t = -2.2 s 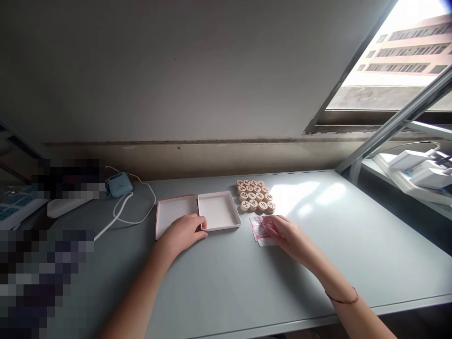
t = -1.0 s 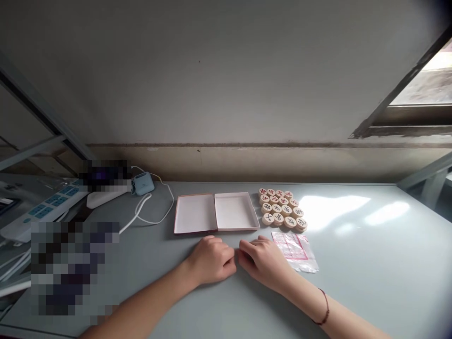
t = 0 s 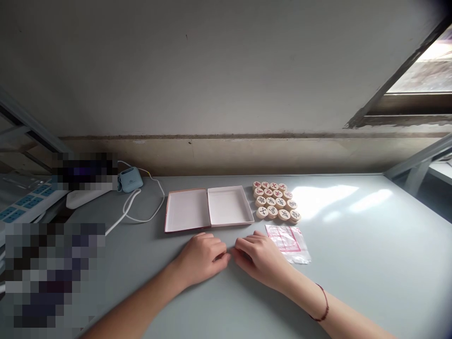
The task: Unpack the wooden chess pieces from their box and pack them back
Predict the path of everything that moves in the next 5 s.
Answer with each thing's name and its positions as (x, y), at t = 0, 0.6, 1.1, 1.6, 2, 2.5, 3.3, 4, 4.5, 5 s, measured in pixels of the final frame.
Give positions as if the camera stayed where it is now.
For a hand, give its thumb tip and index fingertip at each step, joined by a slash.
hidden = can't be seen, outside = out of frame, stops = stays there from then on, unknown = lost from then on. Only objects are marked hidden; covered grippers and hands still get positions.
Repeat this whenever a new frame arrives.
white box tray: (230, 206) (230, 206) (230, 206) (230, 206) (230, 209) (235, 233) (237, 247) stops
folded plastic chessboard sheet: (287, 243) (287, 243) (287, 243) (287, 243) (282, 240) (261, 220) (234, 246) stops
round wooden chess piece: (256, 185) (256, 185) (256, 185) (256, 185) (256, 185) (256, 185) (256, 185) hidden hidden (228, 230)
left hand: (224, 253)/(216, 262) (224, 253)/(216, 262) (224, 252)/(217, 263) (226, 247)/(222, 254) (215, 228)/(224, 228) (221, 258)/(228, 262) (231, 277)/(223, 222) (227, 284)/(224, 227) (231, 289)/(225, 227) (225, 243)/(230, 222)
right hand: (237, 247)/(245, 260) (237, 248)/(245, 260) (236, 248)/(247, 262) (243, 245)/(255, 261) (290, 251)/(295, 249) (270, 233)/(267, 238) (235, 252)/(228, 249) (252, 188)/(252, 188) (256, 187)/(252, 188) (225, 238)/(222, 230)

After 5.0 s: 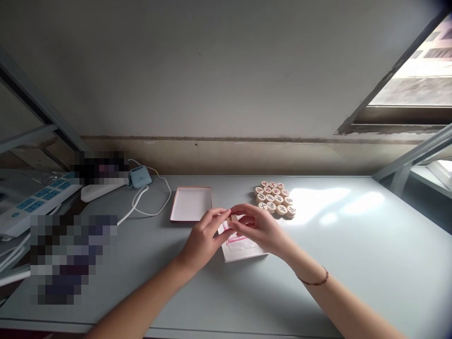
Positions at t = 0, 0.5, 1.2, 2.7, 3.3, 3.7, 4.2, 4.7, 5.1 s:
round wooden chess piece: (233, 218) (246, 220) (224, 218) (221, 216) stops
round wooden chess piece: (229, 219) (222, 219) (218, 218) hidden hidden hidden hidden hidden hidden
round wooden chess piece: (264, 184) (264, 184) (264, 184) (255, 182) (252, 215) (230, 220) (227, 216) stops
round wooden chess piece: hidden hidden hidden (256, 186) (230, 219) hidden hidden hidden hidden
left hand: (230, 229)/(234, 210) (223, 221)/(225, 220) (213, 222)/(219, 210) (223, 225)/(226, 208) (228, 219)/(233, 220) (225, 223)/(225, 213) (219, 220)/(223, 216) (221, 218)/(223, 213) (230, 223)/(225, 208)
right hand: (231, 224)/(227, 218) (246, 226)/(240, 219) (228, 222)/(225, 222) (253, 183)/(252, 179) (251, 213)/(250, 211) (240, 223)/(233, 221) (235, 221)/(227, 221) (267, 190)/(264, 189) (268, 185)/(270, 183)

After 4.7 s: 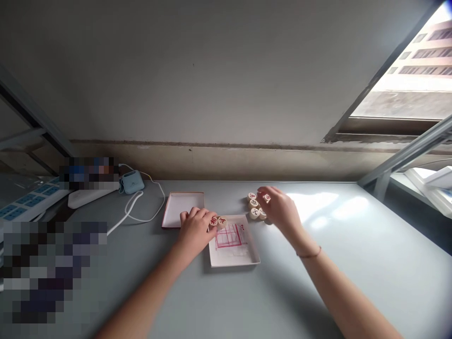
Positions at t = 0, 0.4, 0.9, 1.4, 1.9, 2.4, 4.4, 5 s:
round wooden chess piece: hidden hidden hidden (239, 208) (247, 215) (247, 217) (231, 221) (231, 221)
round wooden chess piece: hidden hidden hidden (240, 211) (232, 223) (237, 225) hidden hidden
round wooden chess piece: (275, 192) (275, 192) (275, 192) (275, 192) (275, 192) (275, 192) (268, 187) (243, 218)
left hand: (214, 225)/(216, 219) (223, 230)/(219, 214) (224, 227)/(222, 218) (233, 231)/(232, 210) (232, 228)/(237, 224) (235, 226)/(234, 230) (222, 303)/(238, 299) (237, 226)/(243, 217)
right hand: (259, 196)/(257, 195) (261, 191)/(263, 189) (261, 193)/(261, 188) (239, 206)/(238, 197) (246, 217)/(245, 211) (244, 219)/(240, 217) (265, 186)/(265, 188) (247, 217)/(245, 216)

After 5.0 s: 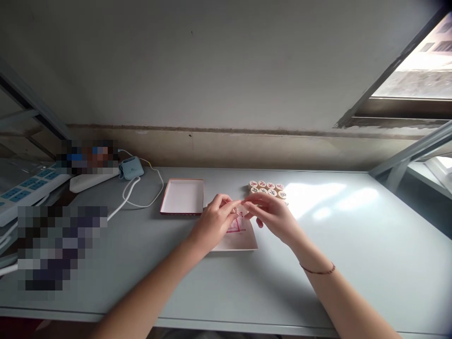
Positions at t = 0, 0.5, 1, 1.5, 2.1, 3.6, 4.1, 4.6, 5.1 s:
round wooden chess piece: (253, 184) (253, 184) (253, 184) (253, 184) (253, 184) (230, 204) (216, 219) stops
left hand: (235, 212)/(242, 204) (239, 212)/(239, 214) (234, 210)/(236, 210) (219, 213)/(220, 203) (213, 210)/(217, 208) (211, 222)/(215, 219) (204, 208)/(212, 206) stops
right hand: (245, 204)/(244, 204) (249, 208)/(247, 203) (242, 213)/(237, 212) (243, 212)/(238, 217) (243, 207)/(238, 205) (228, 207)/(230, 201) (220, 223)/(213, 220) (219, 224)/(216, 224) (260, 185)/(263, 191)

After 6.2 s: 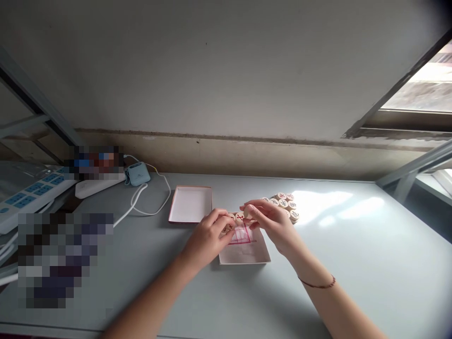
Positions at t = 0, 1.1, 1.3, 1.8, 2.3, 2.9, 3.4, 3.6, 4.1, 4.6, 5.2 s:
round wooden chess piece: (248, 212) (232, 229) stops
round wooden chess piece: (230, 226) (232, 236) hidden hidden hidden hidden hidden hidden hidden hidden hidden
round wooden chess piece: (280, 196) (280, 196) (280, 196) (279, 191) (277, 186) (243, 217) (255, 217) (254, 216) (253, 214) stops
round wooden chess piece: hidden hidden hidden hidden hidden (238, 217) (240, 220) (241, 219) (238, 222) (240, 228) hidden
left hand: (233, 229)/(235, 228) (228, 230)/(231, 216) (229, 231)/(232, 215) (230, 231)/(236, 215) (239, 229)/(239, 209) (241, 222)/(246, 216) (241, 223)/(245, 216) (241, 223)/(243, 219) (240, 225)/(238, 229) (246, 229)/(243, 235) (251, 236)/(249, 237)
right hand: (247, 206)/(244, 209) (239, 230)/(237, 233) (236, 233)/(235, 233) (275, 194)/(276, 193) (270, 187)/(272, 184) (244, 214)/(241, 213) (256, 218)/(252, 212) (254, 219)/(248, 213) (255, 219)/(251, 211) stops

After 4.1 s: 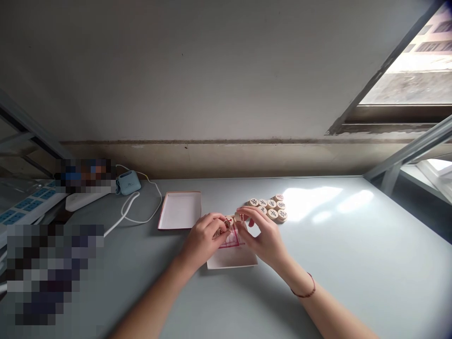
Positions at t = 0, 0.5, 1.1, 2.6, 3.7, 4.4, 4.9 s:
round wooden chess piece: (237, 218) (237, 218) (239, 216) (231, 231) hidden hidden (234, 235)
round wooden chess piece: (279, 198) (279, 198) (279, 198) (279, 198) (278, 194) (238, 224) (250, 220)
round wooden chess piece: hidden hidden hidden hidden hidden (233, 223) (216, 245)
left hand: (228, 229)/(226, 233) (234, 233)/(231, 239) (240, 239)/(238, 240) (224, 235)/(228, 217) (235, 230)/(234, 214) (235, 224)/(239, 222) (220, 251)/(216, 253)
right hand: (241, 223)/(236, 214) (241, 224)/(236, 215) (243, 221)/(239, 213) (233, 235)/(236, 235) (273, 195)/(274, 194) (237, 220)/(237, 219) (247, 214)/(246, 217)

